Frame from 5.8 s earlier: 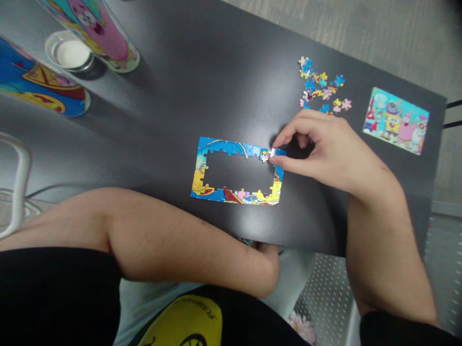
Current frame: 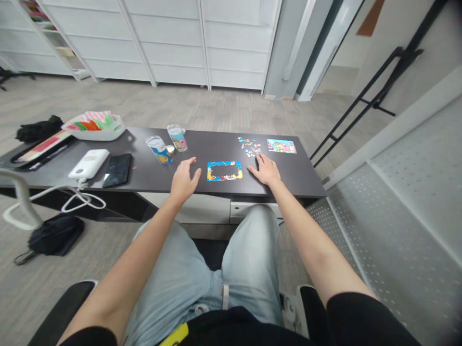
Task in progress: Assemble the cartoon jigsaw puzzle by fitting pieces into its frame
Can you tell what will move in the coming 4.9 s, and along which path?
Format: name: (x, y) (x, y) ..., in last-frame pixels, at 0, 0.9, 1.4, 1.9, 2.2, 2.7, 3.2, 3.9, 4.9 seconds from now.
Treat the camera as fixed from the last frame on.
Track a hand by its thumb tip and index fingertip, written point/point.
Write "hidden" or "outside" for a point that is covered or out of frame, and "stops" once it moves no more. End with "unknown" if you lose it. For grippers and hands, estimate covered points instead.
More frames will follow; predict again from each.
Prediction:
pink and yellow puzzle piece: hidden hidden hidden hidden hidden (273, 155) (273, 155) (277, 158) (219, 162)
left hand: (200, 168)/(198, 158) (203, 165)/(196, 159) (204, 165)/(197, 158) (215, 179)/(213, 163) (214, 180)/(212, 164) (207, 176)/(203, 158) (272, 158)/(271, 156) (273, 157)/(276, 159) (226, 163)/(220, 162)
right hand: (247, 167)/(253, 154) (236, 149)/(238, 142) (237, 154)/(239, 147) (249, 148)/(254, 141) (262, 134)/(264, 136) (299, 115)/(285, 130) (309, 121)/(291, 132) (303, 122)/(287, 131) (284, 122)/(271, 132)

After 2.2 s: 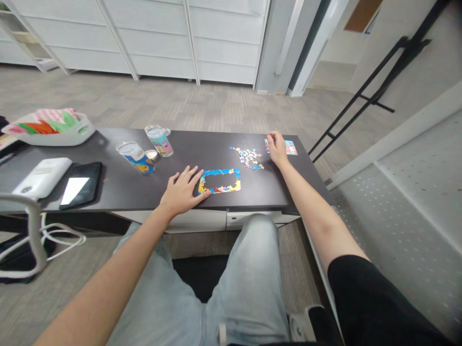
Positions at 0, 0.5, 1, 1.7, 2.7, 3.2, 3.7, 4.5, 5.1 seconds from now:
pink and yellow puzzle piece: hidden (273, 157) (273, 157) (277, 160) (212, 170) (215, 173) (222, 183) (227, 187) (227, 185)
left hand: (207, 191)/(204, 171) (199, 187)/(193, 164) (272, 161)/(270, 159) (272, 160)/(276, 162) (220, 172)/(213, 169) (223, 172)/(217, 172) (227, 180)/(222, 182) (230, 185)/(227, 185) (230, 180)/(226, 182)
right hand: (260, 135)/(262, 136) (303, 113)/(285, 130) (312, 120)/(292, 132) (305, 120)/(287, 131) (283, 120)/(269, 131) (277, 120)/(259, 132) (276, 122)/(255, 132) (279, 121)/(256, 131) (279, 127)/(260, 133)

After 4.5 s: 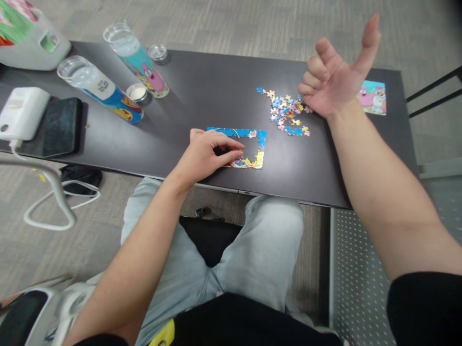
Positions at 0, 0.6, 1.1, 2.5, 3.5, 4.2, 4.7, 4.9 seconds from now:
pink and yellow puzzle piece: (240, 156) (239, 155) (231, 155) (227, 153) stops
pink puzzle piece: hidden hidden hidden hidden (252, 126) (234, 151) (220, 133) (209, 118)
left hand: (244, 153)/(241, 152) (245, 148)/(240, 148) (230, 147)/(230, 148) (235, 132)/(233, 130) (255, 123)/(252, 122) (234, 148)/(237, 145) (220, 126)/(224, 125) (211, 104)/(211, 110)
right hand: (393, 13)/(316, 47) (381, 36)/(325, 53) (385, 34)/(317, 47) (396, 22)/(346, 45) (379, 17)/(331, 43) (393, 25)/(343, 56) (369, 30)/(321, 56) (310, 53)/(304, 66)

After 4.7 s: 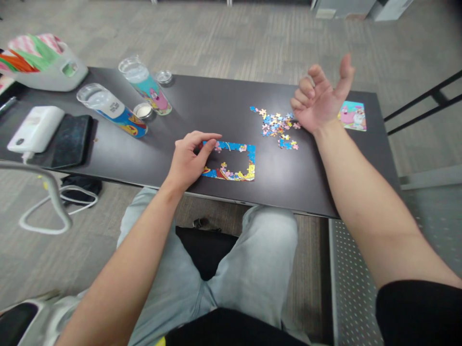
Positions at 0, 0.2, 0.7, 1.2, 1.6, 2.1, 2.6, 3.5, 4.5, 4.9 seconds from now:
pink puzzle piece: (217, 147) (208, 133) (237, 93) (244, 97) (244, 98) (246, 99) (246, 99) (247, 101) (246, 105) (245, 105)
white and red puzzle piece: hidden hidden (266, 131) (264, 127) (263, 129) (241, 155) stops
blue and pink puzzle piece: hidden hidden hidden hidden hidden hidden hidden (260, 134) (258, 132) (243, 135)
left hand: (217, 141)/(221, 139) (209, 122)/(210, 126) (244, 80)/(238, 91) (246, 90)/(247, 96) (249, 89)/(247, 96) (246, 93)/(249, 95) (246, 93)/(249, 95) (249, 94)/(249, 97) (248, 100)/(245, 102) (252, 98)/(247, 102)
right hand: (340, 65)/(306, 82) (295, 80)/(292, 89) (268, 130)/(265, 127) (263, 131)/(262, 127) (259, 132)/(266, 128) (240, 157)/(247, 156) (239, 159)/(241, 155) (252, 111)/(257, 114) (259, 139)/(263, 134) (247, 142)/(244, 136)

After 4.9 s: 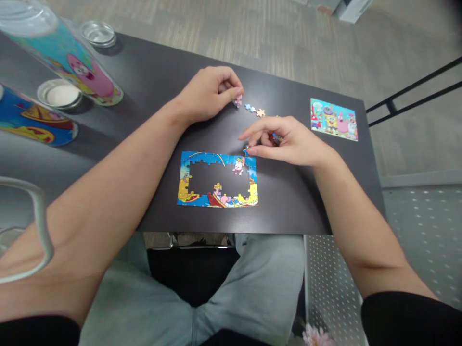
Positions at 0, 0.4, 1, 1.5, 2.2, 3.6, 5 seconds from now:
blue and pink puzzle piece: (246, 149) (236, 167) (233, 173) (229, 172) (228, 171) stops
left hand: (250, 94)/(240, 97) (248, 94)/(241, 96) (242, 93)/(242, 97) (242, 93)/(241, 97) (241, 93)/(241, 97) (237, 94)/(242, 97) (237, 95)/(242, 97)
right hand: (247, 154)/(241, 146) (234, 175)/(230, 168) (231, 182)/(229, 173) (228, 182)/(225, 173) (231, 178)/(218, 170) (222, 183)/(229, 170) (225, 178)/(229, 170)

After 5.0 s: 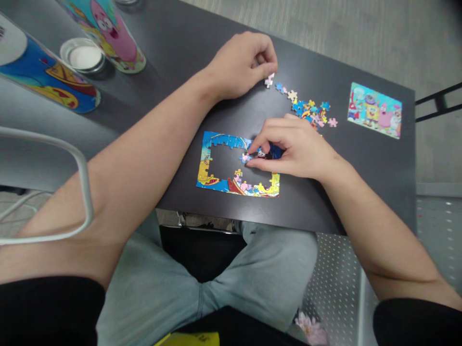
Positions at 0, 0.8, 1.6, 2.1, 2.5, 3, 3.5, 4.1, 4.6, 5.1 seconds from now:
pink puzzle piece: (270, 80) (269, 79) (269, 79) (270, 80) (271, 81) (268, 98) stops
yellow puzzle piece: (292, 95) (292, 95) (292, 95) (292, 95) (292, 95) (292, 95) (287, 99) (271, 117) (268, 121) (269, 125)
left hand: (265, 73)/(271, 75) (264, 72)/(271, 74) (264, 73)/(271, 75) (265, 72)/(271, 74) (272, 72)/(272, 74) (275, 93)/(269, 85) (271, 86)/(274, 87) (270, 84)/(272, 86) stops
right hand: (245, 164)/(250, 156) (245, 169)/(249, 158) (246, 162)/(247, 156) (247, 155)/(248, 150) (266, 124)/(263, 127) (303, 92)/(299, 88) (284, 103)/(284, 100) (276, 123)/(272, 127) (268, 126)/(266, 124) (269, 131)/(272, 127)

